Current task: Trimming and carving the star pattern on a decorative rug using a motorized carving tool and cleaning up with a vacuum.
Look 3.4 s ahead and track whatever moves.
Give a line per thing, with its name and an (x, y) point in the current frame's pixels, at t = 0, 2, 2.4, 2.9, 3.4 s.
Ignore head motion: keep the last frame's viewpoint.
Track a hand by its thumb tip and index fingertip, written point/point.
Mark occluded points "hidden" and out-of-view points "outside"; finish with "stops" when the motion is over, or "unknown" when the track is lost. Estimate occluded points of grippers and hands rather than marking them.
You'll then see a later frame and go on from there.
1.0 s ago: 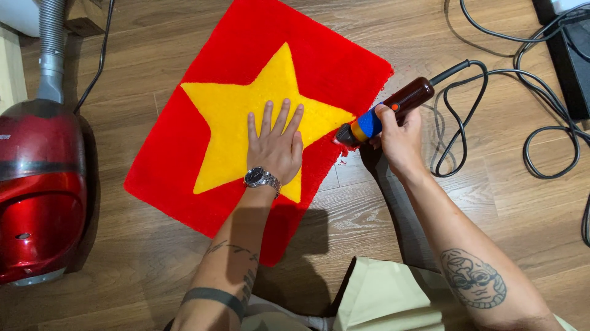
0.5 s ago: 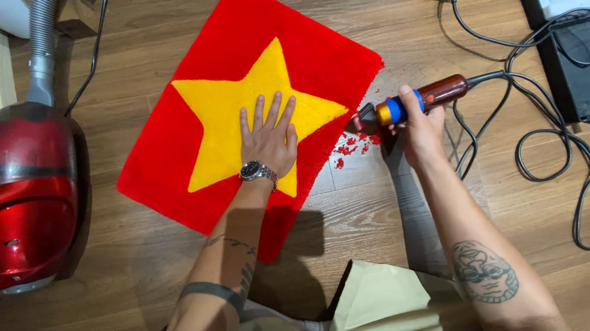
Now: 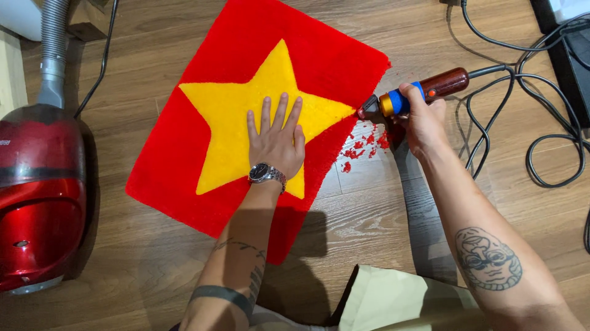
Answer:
electric rug trimmer with blue band: (415, 94) (403, 95) (400, 96) (393, 103) (393, 93)
right hand: (404, 81)/(419, 90) (386, 84)/(403, 91) (386, 84)/(400, 93) (379, 92)/(394, 98) (377, 80)/(397, 88)

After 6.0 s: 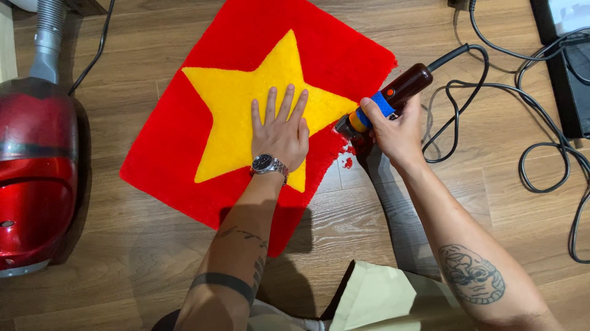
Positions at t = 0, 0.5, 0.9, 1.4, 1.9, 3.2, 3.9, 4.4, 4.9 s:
electric rug trimmer with blue band: (385, 101) (377, 110) (369, 121) (405, 111) (392, 94) (360, 118) (385, 127) (391, 121) (365, 132)
left hand: (302, 121)/(305, 94) (301, 121)/(304, 94) (302, 122)/(305, 94) (302, 121)/(305, 94) (301, 120)/(304, 94) (301, 120)/(303, 94) (303, 121)/(304, 96) (290, 161)/(282, 125) (285, 167)/(275, 127)
right hand: (366, 95)/(390, 93) (357, 105)/(381, 103) (348, 121)/(371, 114) (381, 115)/(409, 102) (373, 85)/(400, 82) (340, 116)/(362, 108) (365, 135)/(385, 120) (376, 120)/(397, 113) (349, 133)/(366, 122)

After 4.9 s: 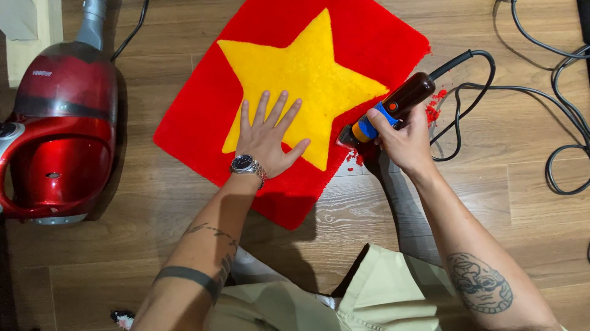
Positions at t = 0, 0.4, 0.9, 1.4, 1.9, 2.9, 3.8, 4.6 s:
electric rug trimmer with blue band: (389, 109) (383, 121) (402, 115) (389, 123) (382, 134) (399, 114) (386, 126) (388, 121)
right hand: (373, 109)/(391, 100) (370, 119)/(386, 112) (394, 113)/(410, 107) (379, 122)/(394, 118) (373, 132)/(389, 129) (396, 110)/(404, 107) (382, 124)/(391, 121) (385, 120)/(395, 116)

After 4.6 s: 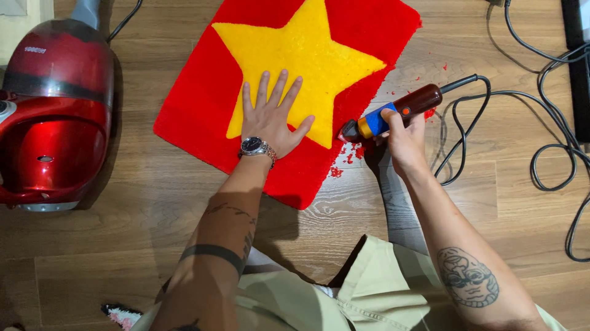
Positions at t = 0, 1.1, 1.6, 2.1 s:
electric rug trimmer with blue band: (391, 113) (384, 125) (385, 106) (378, 113)
right hand: (388, 111)/(398, 109) (380, 121)/(389, 121) (378, 99)/(392, 101) (371, 103)/(384, 106)

